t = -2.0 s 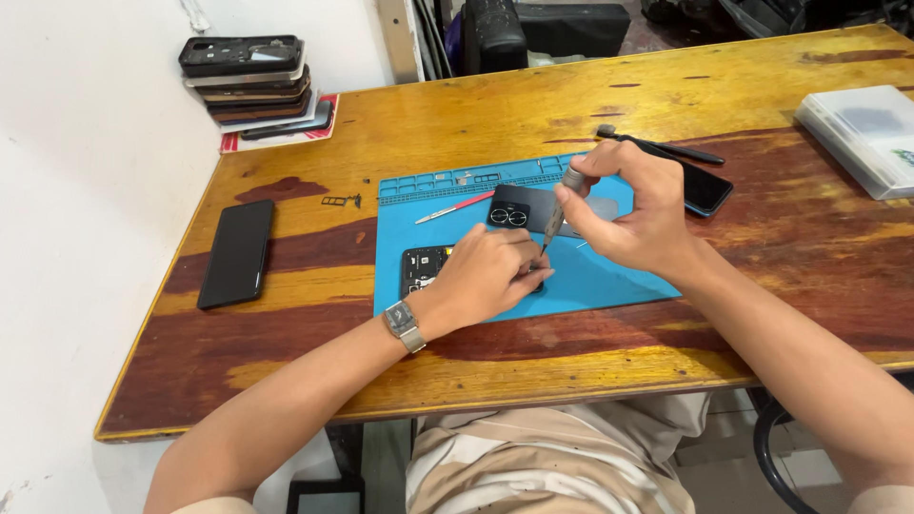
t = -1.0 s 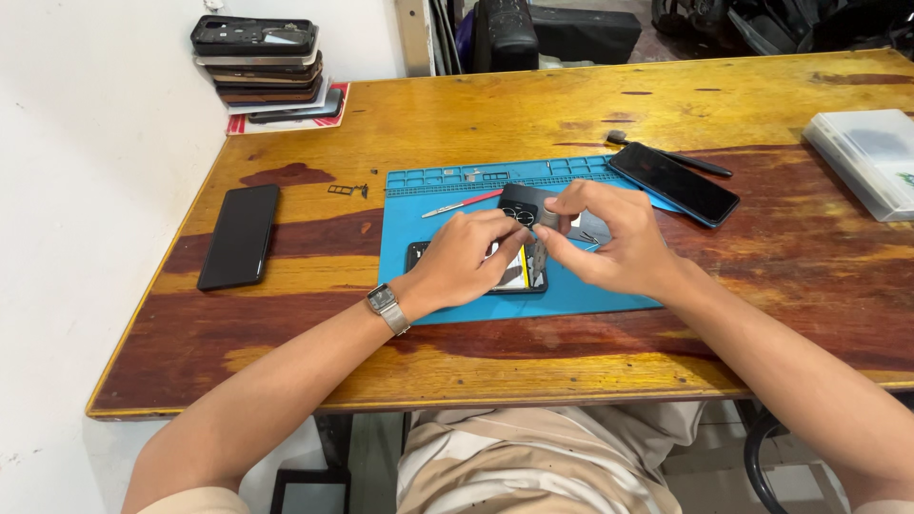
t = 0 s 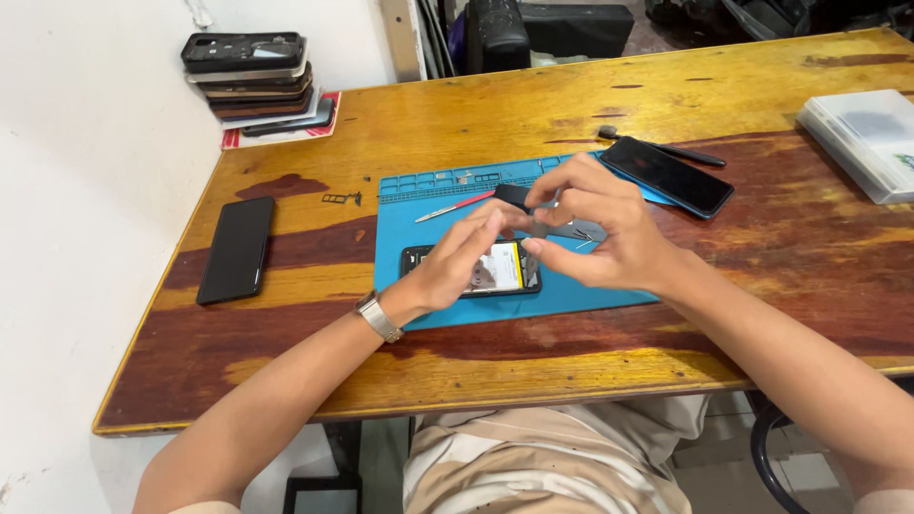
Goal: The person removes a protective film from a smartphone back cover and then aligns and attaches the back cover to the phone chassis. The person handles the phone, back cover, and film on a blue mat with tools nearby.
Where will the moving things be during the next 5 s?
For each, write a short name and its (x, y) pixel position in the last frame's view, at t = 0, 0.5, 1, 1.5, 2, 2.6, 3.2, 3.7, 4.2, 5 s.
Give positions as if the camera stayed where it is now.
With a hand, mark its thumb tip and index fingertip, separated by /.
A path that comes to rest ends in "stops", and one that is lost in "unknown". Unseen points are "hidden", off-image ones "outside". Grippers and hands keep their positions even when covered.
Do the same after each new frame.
gray precision screwdriver: (538, 228) (537, 232) (539, 233) (537, 240) (531, 238) (529, 241) (542, 223) (554, 215) (554, 213) (570, 185)
left hand: (494, 218)/(530, 233) (493, 232)/(530, 251) (464, 200)/(467, 234) (502, 262)/(534, 235) (474, 221)/(497, 165) (473, 235)/(458, 265) (512, 254)/(510, 251) (522, 303)/(520, 295) (524, 289)/(522, 281) (539, 263)/(536, 257)
right hand: (535, 244)/(556, 229) (532, 246)/(551, 235) (535, 241)/(558, 231) (533, 234)/(560, 225) (532, 239)/(551, 229) (526, 236)/(549, 222) (539, 214)/(557, 187) (548, 201)/(566, 174) (546, 202)/(562, 173) (570, 162)/(598, 139)

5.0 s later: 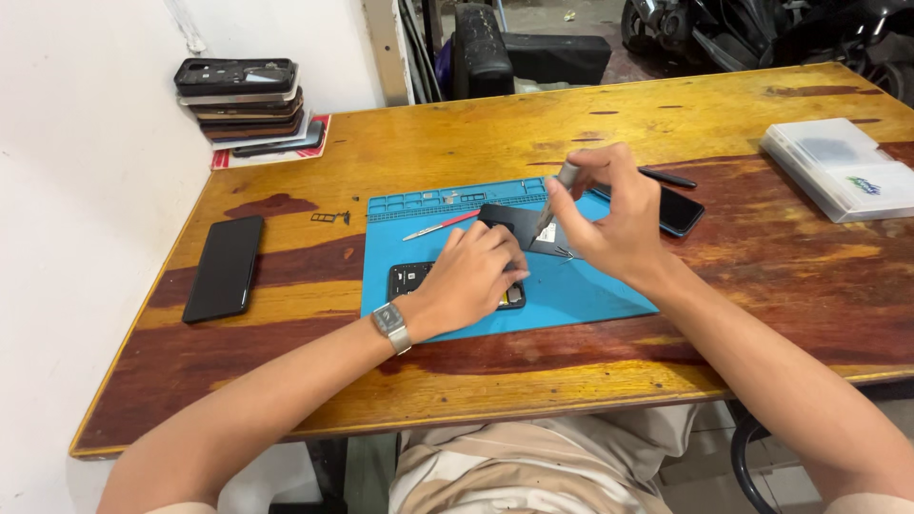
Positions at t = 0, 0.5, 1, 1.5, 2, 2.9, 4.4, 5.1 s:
gray precision screwdriver: (553, 201) (563, 193) (553, 200) (556, 198) (564, 191) (508, 201) (396, 239) (400, 242)
left hand: (524, 276)/(521, 271) (497, 259)/(495, 254) (451, 269)/(455, 259) (465, 261)/(460, 259) (530, 271)/(527, 265) (387, 331)/(386, 270) (381, 229)/(417, 222) (358, 208)/(406, 212)
right hand: (552, 180)/(578, 159) (564, 170)/(588, 149) (552, 176)/(574, 154) (553, 179)/(577, 157) (566, 163)/(591, 141) (506, 197)/(527, 159) (389, 224)/(387, 210) (394, 229)/(399, 221)

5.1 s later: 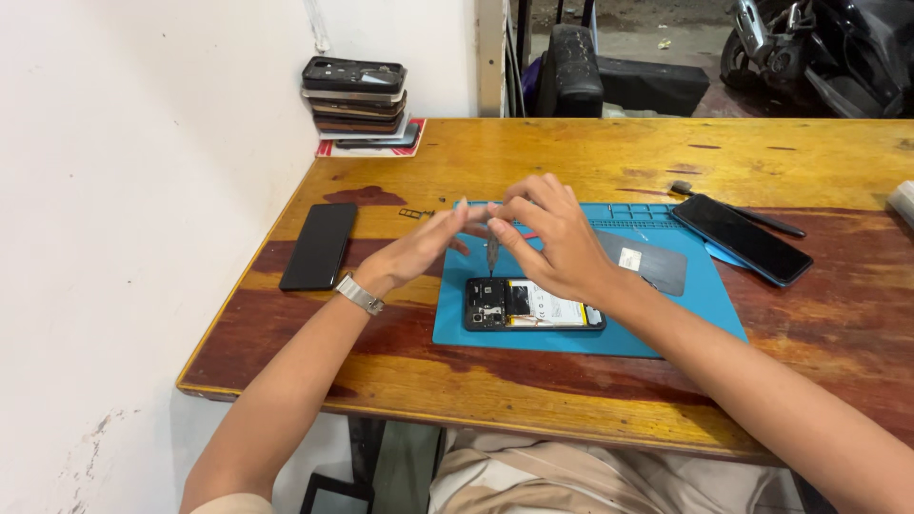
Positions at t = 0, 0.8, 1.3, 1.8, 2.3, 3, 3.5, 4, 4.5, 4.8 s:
gray precision screwdriver: (493, 241) (498, 243) (504, 245) (503, 242) (515, 227) (524, 240) (518, 243) (517, 244) (510, 244) (500, 248)
left hand: (460, 205)/(499, 214) (455, 190)/(489, 178) (457, 196)/(450, 243) (475, 235)/(463, 242) (491, 287)/(495, 276) (488, 261)/(483, 255) (481, 259)/(487, 258) (492, 258)/(492, 250) (498, 223)/(507, 230) (477, 205)/(508, 240)
right hand: (494, 228)/(497, 221) (498, 229)/(502, 222) (501, 231)/(504, 222) (494, 245)/(499, 220) (507, 225)/(519, 200) (516, 234)/(523, 208) (513, 241)/(523, 215) (512, 245)/(519, 214) (507, 246)/(513, 215) (496, 262)/(499, 242)

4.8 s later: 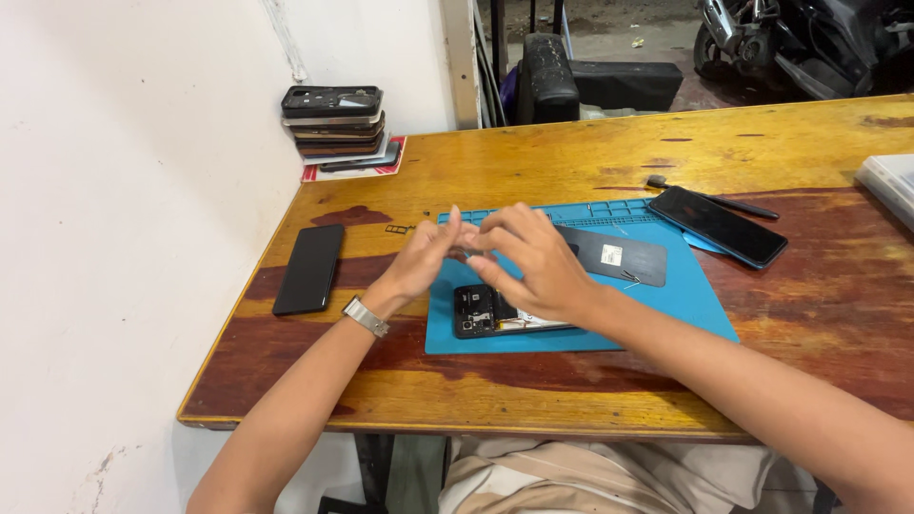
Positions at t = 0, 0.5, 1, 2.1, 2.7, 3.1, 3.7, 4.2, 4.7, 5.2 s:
gray precision screwdriver: (478, 253) (486, 250) (485, 249) (484, 250) (486, 256) (494, 247) (493, 245) (505, 230) (510, 224) (492, 239)
left hand: (453, 213)/(489, 244) (449, 201)/(463, 205) (445, 210)/(471, 206) (448, 215)/(479, 252) (439, 200)/(459, 242) (444, 204)/(450, 254) (467, 270)/(478, 262) (485, 289)/(483, 285) (478, 283)/(479, 276) (465, 266)/(469, 257)
right hand: (474, 267)/(475, 247) (483, 244)/(485, 224) (484, 243)/(484, 224) (481, 241)/(485, 226) (482, 247)/(489, 232) (485, 253)/(498, 233) (491, 252)/(490, 212) (506, 230)/(515, 192) (510, 224)/(522, 186) (494, 242)/(503, 202)

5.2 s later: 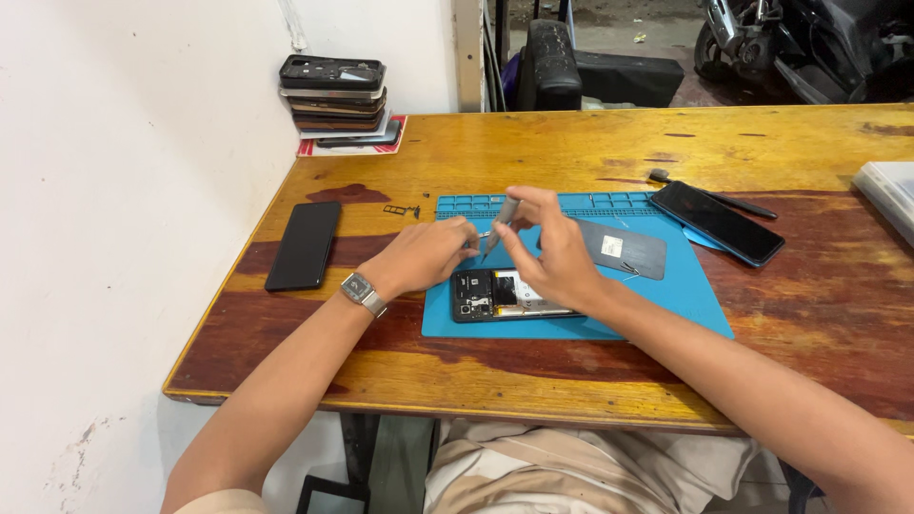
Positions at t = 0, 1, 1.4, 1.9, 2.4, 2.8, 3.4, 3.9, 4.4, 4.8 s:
gray precision screwdriver: (498, 227) (468, 243) (455, 231) (455, 226) (455, 224) (458, 230) (458, 233) (462, 235) (455, 239) (462, 235)
left hand: (467, 253)/(471, 245) (462, 231)/(466, 229) (432, 175)/(470, 223) (435, 173)/(465, 219) (442, 175)/(468, 208) (435, 178)/(461, 224) (469, 255)/(461, 227) (452, 219)/(444, 239) (432, 185)/(440, 233) (424, 191)/(464, 209)
right hand: (500, 231)/(512, 190) (473, 249)/(470, 212) (455, 231)/(449, 195) (457, 239)/(449, 193) (463, 226)/(455, 182) (470, 227)/(457, 200) (469, 227)/(460, 209) (477, 224)/(464, 206) (463, 237)/(453, 217) (470, 224)/(462, 210)

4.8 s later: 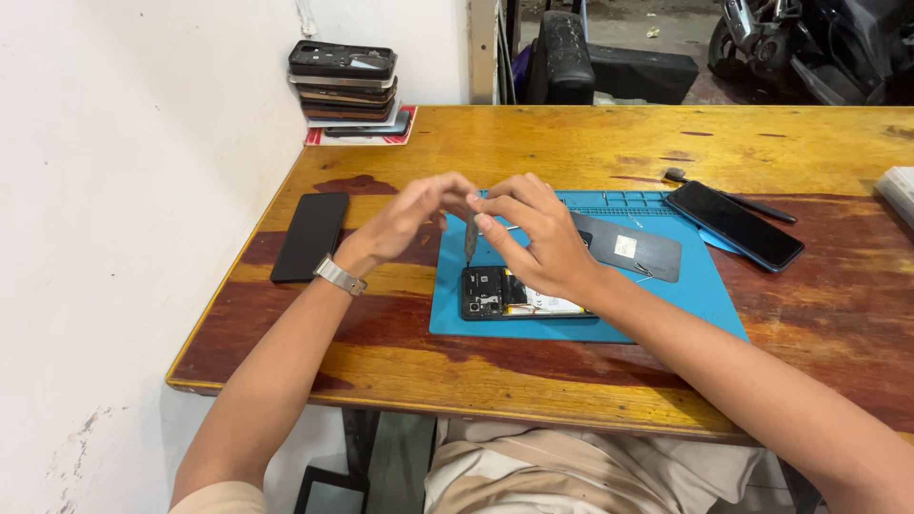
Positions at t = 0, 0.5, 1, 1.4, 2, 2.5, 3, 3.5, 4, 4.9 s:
gray precision screwdriver: (471, 233) (473, 234) (466, 238) (471, 239) (485, 231) (517, 220) (547, 219) stops
left hand: (434, 186)/(474, 205) (454, 192)/(445, 239) (438, 186)/(470, 219) (439, 191)/(430, 243) (460, 272)/(463, 263) (460, 275)/(460, 267) (458, 258)/(456, 260) (454, 261)/(455, 262) (451, 257)/(457, 264) (449, 258)/(450, 261)
right hand: (481, 222)/(473, 207) (481, 228)/(476, 218) (467, 244)/(464, 224) (472, 237)/(473, 216) (481, 233)/(488, 204) (514, 215)/(524, 183) (545, 214)/(555, 186) stops

